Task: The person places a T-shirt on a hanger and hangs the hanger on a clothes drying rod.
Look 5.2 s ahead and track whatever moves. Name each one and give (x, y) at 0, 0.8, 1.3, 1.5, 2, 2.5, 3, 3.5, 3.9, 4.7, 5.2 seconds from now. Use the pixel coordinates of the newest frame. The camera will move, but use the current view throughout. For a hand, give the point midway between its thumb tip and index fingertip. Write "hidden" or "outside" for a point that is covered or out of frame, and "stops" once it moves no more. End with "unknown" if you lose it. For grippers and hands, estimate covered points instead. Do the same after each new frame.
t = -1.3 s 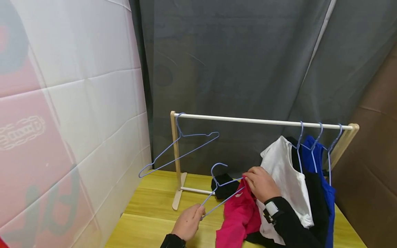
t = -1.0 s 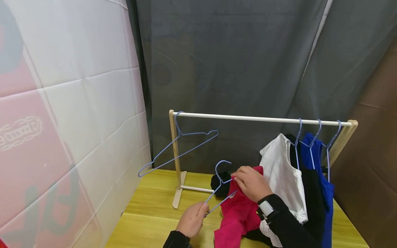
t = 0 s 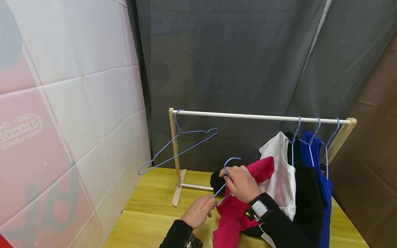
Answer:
blue wire hanger: (226, 180) (243, 170) (242, 172) (242, 172) (242, 173) (234, 178) (233, 180) (235, 178) (233, 179) (234, 181) (230, 179)
left hand: (219, 202) (226, 208) (218, 211) (212, 211) (202, 207) (216, 197) (228, 190) (224, 197) (224, 199) (220, 199) (218, 198)
right hand: (227, 177) (244, 163) (242, 165) (243, 166) (245, 167) (235, 172) (235, 174) (235, 173) (237, 173) (262, 170) (256, 176)

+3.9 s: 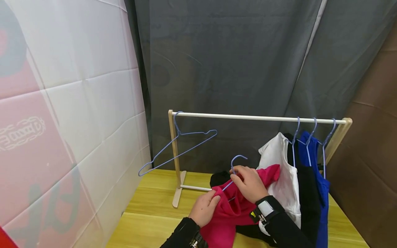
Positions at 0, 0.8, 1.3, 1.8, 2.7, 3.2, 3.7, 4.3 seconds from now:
blue wire hanger: (232, 179) (233, 181) (229, 179) (237, 178) (254, 156) (267, 140) (265, 139) (264, 141)
red T-shirt: (232, 211) (232, 210) (230, 210) (231, 210) (245, 197) (259, 183) (257, 183) (250, 189)
left hand: (223, 199) (219, 200) (217, 198) (215, 206) (246, 199) (269, 186) (268, 189) (242, 194)
right hand: (236, 174) (261, 170) (255, 176) (262, 174) (261, 152) (270, 139) (265, 153) (263, 168)

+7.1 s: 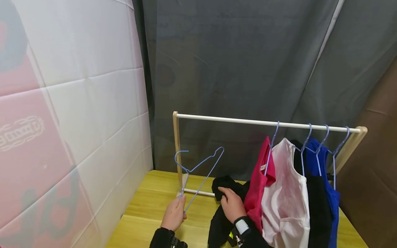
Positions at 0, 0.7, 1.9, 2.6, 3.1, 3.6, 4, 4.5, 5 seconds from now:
blue wire hanger: (190, 174) (195, 180) (195, 186) (196, 187) (200, 196) (205, 196) (206, 197) (205, 195) (205, 192)
black T-shirt: (223, 211) (231, 209) (232, 213) (233, 213) (235, 216) (237, 216) (233, 216) stops
left hand: (189, 200) (194, 207) (192, 215) (192, 215) (190, 223) (195, 222) (195, 225) (194, 223) (196, 220)
right hand: (225, 192) (229, 200) (241, 204) (245, 180) (255, 183) (248, 178) (246, 180) (240, 183) (234, 184)

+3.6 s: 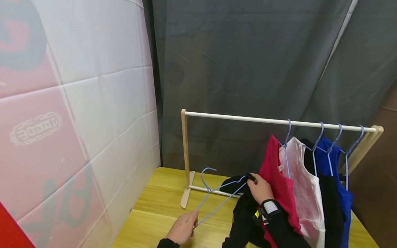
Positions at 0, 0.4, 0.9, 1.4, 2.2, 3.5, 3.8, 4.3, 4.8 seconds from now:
blue wire hanger: (212, 193) (213, 194) (212, 193) (212, 189) (219, 192) (237, 181) (237, 182) (242, 183) (244, 180)
black T-shirt: (246, 212) (244, 212) (244, 211) (241, 210) (239, 215) (238, 215) (239, 215) (237, 218) (231, 215)
left hand: (201, 219) (202, 221) (201, 219) (203, 216) (209, 218) (209, 206) (231, 216) (219, 220) (204, 212)
right hand: (255, 177) (253, 179) (247, 182) (242, 183) (229, 188) (240, 177) (241, 179) (246, 180) (248, 176)

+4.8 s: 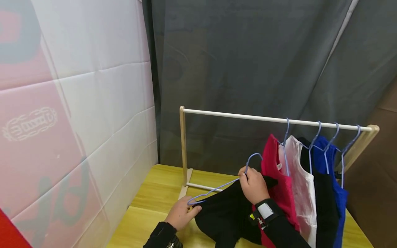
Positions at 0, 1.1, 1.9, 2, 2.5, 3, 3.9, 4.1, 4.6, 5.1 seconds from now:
blue wire hanger: (241, 178) (236, 182) (231, 185) (229, 185) (227, 184) (225, 184) (211, 173) (216, 174) (223, 177) (232, 168)
black T-shirt: (228, 212) (223, 215) (227, 218) (227, 218) (233, 211) (232, 210) (232, 202) (232, 204) (232, 210) (233, 209)
left hand: (201, 209) (198, 196) (219, 201) (218, 203) (213, 201) (210, 202) (202, 195) (205, 197) (210, 199) (222, 193)
right hand: (245, 174) (239, 180) (233, 182) (233, 179) (264, 174) (270, 179) (265, 184) (257, 172) (243, 171) (244, 163)

